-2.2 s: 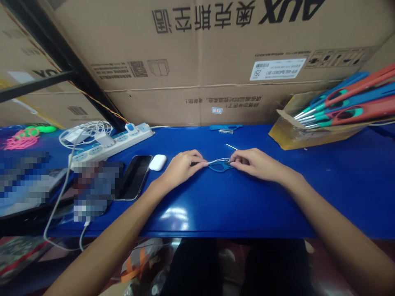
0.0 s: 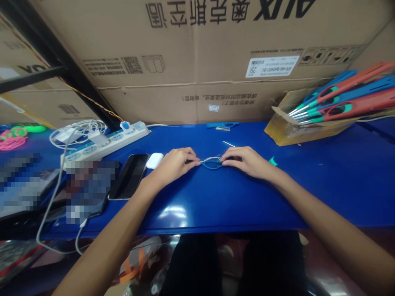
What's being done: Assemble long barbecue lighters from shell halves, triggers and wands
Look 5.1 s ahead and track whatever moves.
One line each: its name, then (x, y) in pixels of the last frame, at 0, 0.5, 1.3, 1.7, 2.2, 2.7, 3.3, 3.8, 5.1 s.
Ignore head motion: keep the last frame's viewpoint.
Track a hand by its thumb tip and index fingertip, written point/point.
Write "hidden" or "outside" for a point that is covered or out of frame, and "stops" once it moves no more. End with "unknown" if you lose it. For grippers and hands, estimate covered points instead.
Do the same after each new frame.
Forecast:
left hand: (199, 163)/(202, 164) (199, 164)/(202, 165) (199, 164)/(202, 164) (199, 164)/(202, 164) (200, 164)/(200, 165) (210, 167)/(212, 161) (211, 164)/(212, 163) (208, 163)/(210, 163) (213, 163)/(216, 163)
right hand: (222, 163)/(220, 164) (222, 160)/(223, 163) (223, 160)/(219, 162) (221, 159)/(220, 158) (223, 153)/(222, 155) (217, 162)/(213, 162) (217, 159)/(217, 163) (218, 161)/(216, 164) (219, 162)/(219, 165)

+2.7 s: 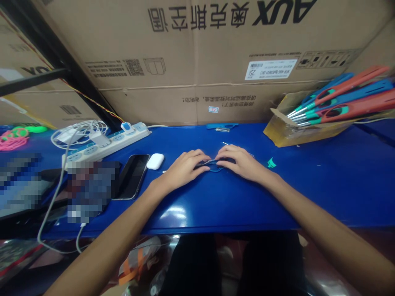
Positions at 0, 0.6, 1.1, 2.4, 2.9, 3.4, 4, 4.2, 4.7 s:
right hand: (217, 163)/(213, 163) (216, 160)/(217, 164) (218, 162)/(215, 164) (219, 162)/(218, 166) (219, 164)/(218, 167) (223, 168)/(220, 168) (222, 174)/(220, 170) (222, 173)/(219, 170) (220, 172)/(218, 170)

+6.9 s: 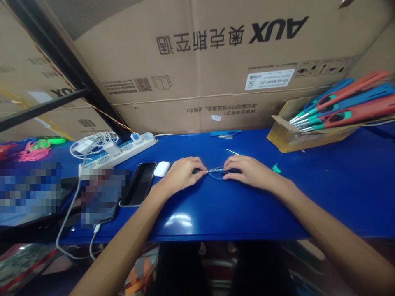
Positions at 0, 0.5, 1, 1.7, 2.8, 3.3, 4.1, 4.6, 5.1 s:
blue lighter shell half with metal wand: (217, 173) (215, 171) (215, 164) (215, 177) (220, 186) stops
green plastic trigger: (276, 169) (276, 169) (276, 169) (276, 169) (276, 169) (276, 169) (276, 169) (276, 169) (265, 175)
small clear gas cartridge: (226, 136) (226, 136) (226, 136) (226, 136) (226, 136) (218, 136) (201, 133) (215, 205) (184, 199)
left hand: (205, 172)/(207, 174) (204, 171)/(204, 172) (207, 170)/(208, 170) (203, 184)/(208, 179) (212, 188)/(214, 187) (229, 137)/(231, 135) (206, 134)/(206, 128) (213, 205)/(209, 203) (190, 197)/(187, 184)
right hand: (223, 178)/(224, 175) (224, 176)/(223, 174) (225, 176)/(221, 173) (222, 194)/(219, 184) (226, 193)/(220, 186) (265, 198)/(259, 179) (301, 150)/(303, 153) (299, 159)/(298, 159) (265, 175)/(263, 177)

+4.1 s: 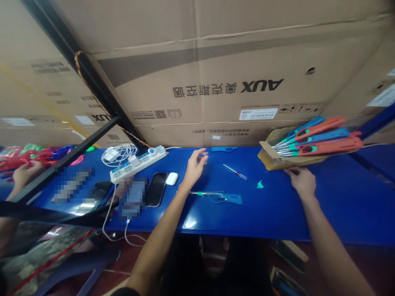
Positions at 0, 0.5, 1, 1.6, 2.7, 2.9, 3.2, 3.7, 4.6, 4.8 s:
green plastic trigger: (260, 185) (260, 185) (248, 190) (220, 207) (218, 197) stops
small clear gas cartridge: (203, 155) (209, 210) (189, 205) (184, 206) stops
left hand: (206, 155)/(207, 149) (208, 210)/(206, 208) (193, 204)/(192, 194) (216, 208)/(223, 202) (214, 196)/(215, 197) (217, 197)/(216, 198) (218, 198)/(214, 197) (219, 197)/(214, 196) (213, 196)/(217, 192) (214, 196)/(217, 192)
right hand: (285, 168)/(287, 170) (280, 177)/(280, 176) (247, 191)/(248, 191) (220, 201)/(219, 201) (227, 203)/(223, 202) stops

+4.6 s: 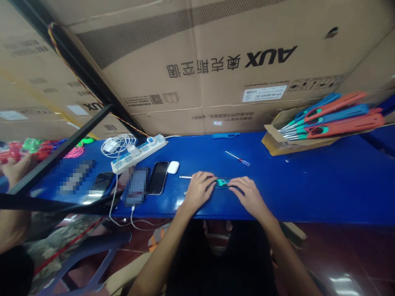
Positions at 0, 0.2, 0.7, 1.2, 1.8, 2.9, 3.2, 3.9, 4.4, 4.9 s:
left hand: (215, 183)/(218, 179) (215, 183)/(218, 179) (216, 182)/(218, 178) (221, 186)/(218, 183) (222, 184)/(218, 182) (222, 180)/(217, 181) (222, 181)/(218, 181) (223, 181)/(220, 180) (221, 183)/(222, 182) (217, 185)/(216, 177)

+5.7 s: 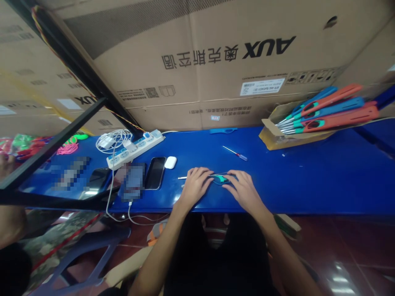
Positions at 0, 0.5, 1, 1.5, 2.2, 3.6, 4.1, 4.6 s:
left hand: (212, 178)/(214, 173) (214, 179)/(215, 178) (215, 178)/(213, 179) (213, 178)/(213, 179) (208, 177)/(209, 179) (208, 178)/(208, 181) (208, 178)/(207, 179) (184, 180)/(187, 179)
right hand: (224, 184)/(222, 178) (226, 183)/(223, 179) (226, 181)/(224, 179) (226, 181)/(223, 178) (225, 181)/(223, 178) (225, 182)/(223, 179) (224, 183)/(222, 178) (277, 157)/(279, 154)

